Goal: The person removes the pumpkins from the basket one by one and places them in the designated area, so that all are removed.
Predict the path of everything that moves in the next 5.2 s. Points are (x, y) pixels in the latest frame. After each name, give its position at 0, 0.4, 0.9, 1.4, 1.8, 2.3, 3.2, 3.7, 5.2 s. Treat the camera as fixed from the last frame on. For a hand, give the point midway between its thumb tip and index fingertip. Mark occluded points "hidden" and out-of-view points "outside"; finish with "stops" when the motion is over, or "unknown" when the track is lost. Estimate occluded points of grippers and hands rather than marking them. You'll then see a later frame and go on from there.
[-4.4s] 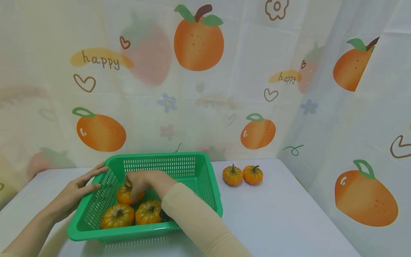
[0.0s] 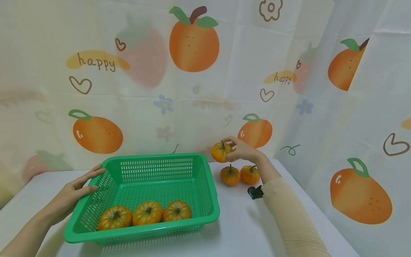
small orange pumpkin: (222, 152) (234, 152) (249, 152) (259, 156) (265, 159) (270, 167) (270, 175) stops
right hand: (219, 150) (230, 150) (245, 150) (254, 153) (262, 158) (267, 165) (267, 172) (267, 173) (250, 136)

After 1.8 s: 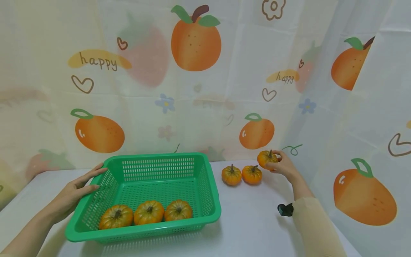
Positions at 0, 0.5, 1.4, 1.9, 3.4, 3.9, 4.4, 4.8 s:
small orange pumpkin: (267, 159) (272, 167) (272, 175) stops
right hand: (264, 158) (269, 165) (269, 172) (269, 173) (252, 136) (229, 128) (206, 123) (188, 125)

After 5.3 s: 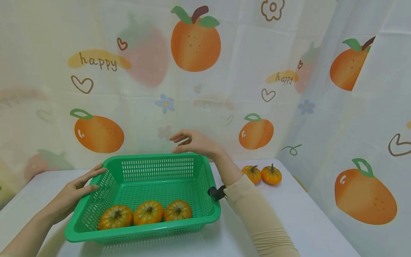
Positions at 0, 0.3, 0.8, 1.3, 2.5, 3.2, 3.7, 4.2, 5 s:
small orange pumpkin: (178, 211) (178, 211) (178, 211) (178, 211) (180, 212) (180, 211) (180, 210) (178, 204) (184, 191)
right hand: (168, 145) (162, 161) (159, 179) (162, 192) (169, 208) (171, 208) (170, 205) (168, 198) (174, 184)

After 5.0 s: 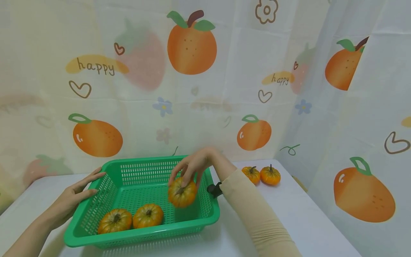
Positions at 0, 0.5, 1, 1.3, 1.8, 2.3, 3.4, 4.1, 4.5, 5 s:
small orange pumpkin: (182, 193) (192, 188) (204, 185) (210, 184) (221, 183) (231, 187) (240, 202) stops
right hand: (173, 186) (182, 181) (195, 178) (202, 177) (213, 175) (223, 181) (232, 194) (233, 193) (234, 191) (235, 187)

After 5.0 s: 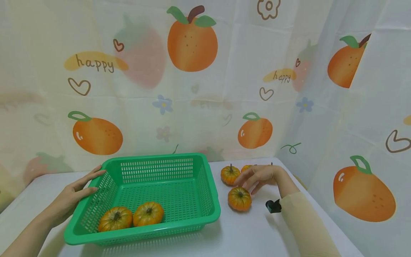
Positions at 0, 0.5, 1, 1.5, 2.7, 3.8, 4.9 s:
right hand: (236, 186) (233, 173) (218, 161) (201, 157) (153, 173) (139, 201) (142, 212)

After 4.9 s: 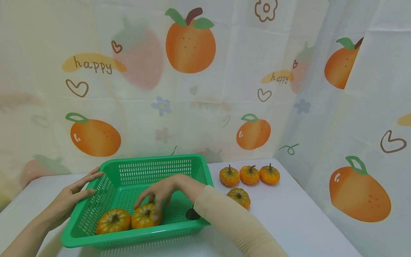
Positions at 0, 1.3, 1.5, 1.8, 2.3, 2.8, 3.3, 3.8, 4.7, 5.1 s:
small orange pumpkin: (146, 216) (148, 215) (149, 211) (147, 206) (153, 192) (163, 182) (178, 175) (191, 173) (217, 175) (229, 176)
right hand: (141, 213) (144, 211) (144, 206) (143, 201) (149, 187) (160, 178) (174, 171) (188, 169) (214, 170) (225, 171)

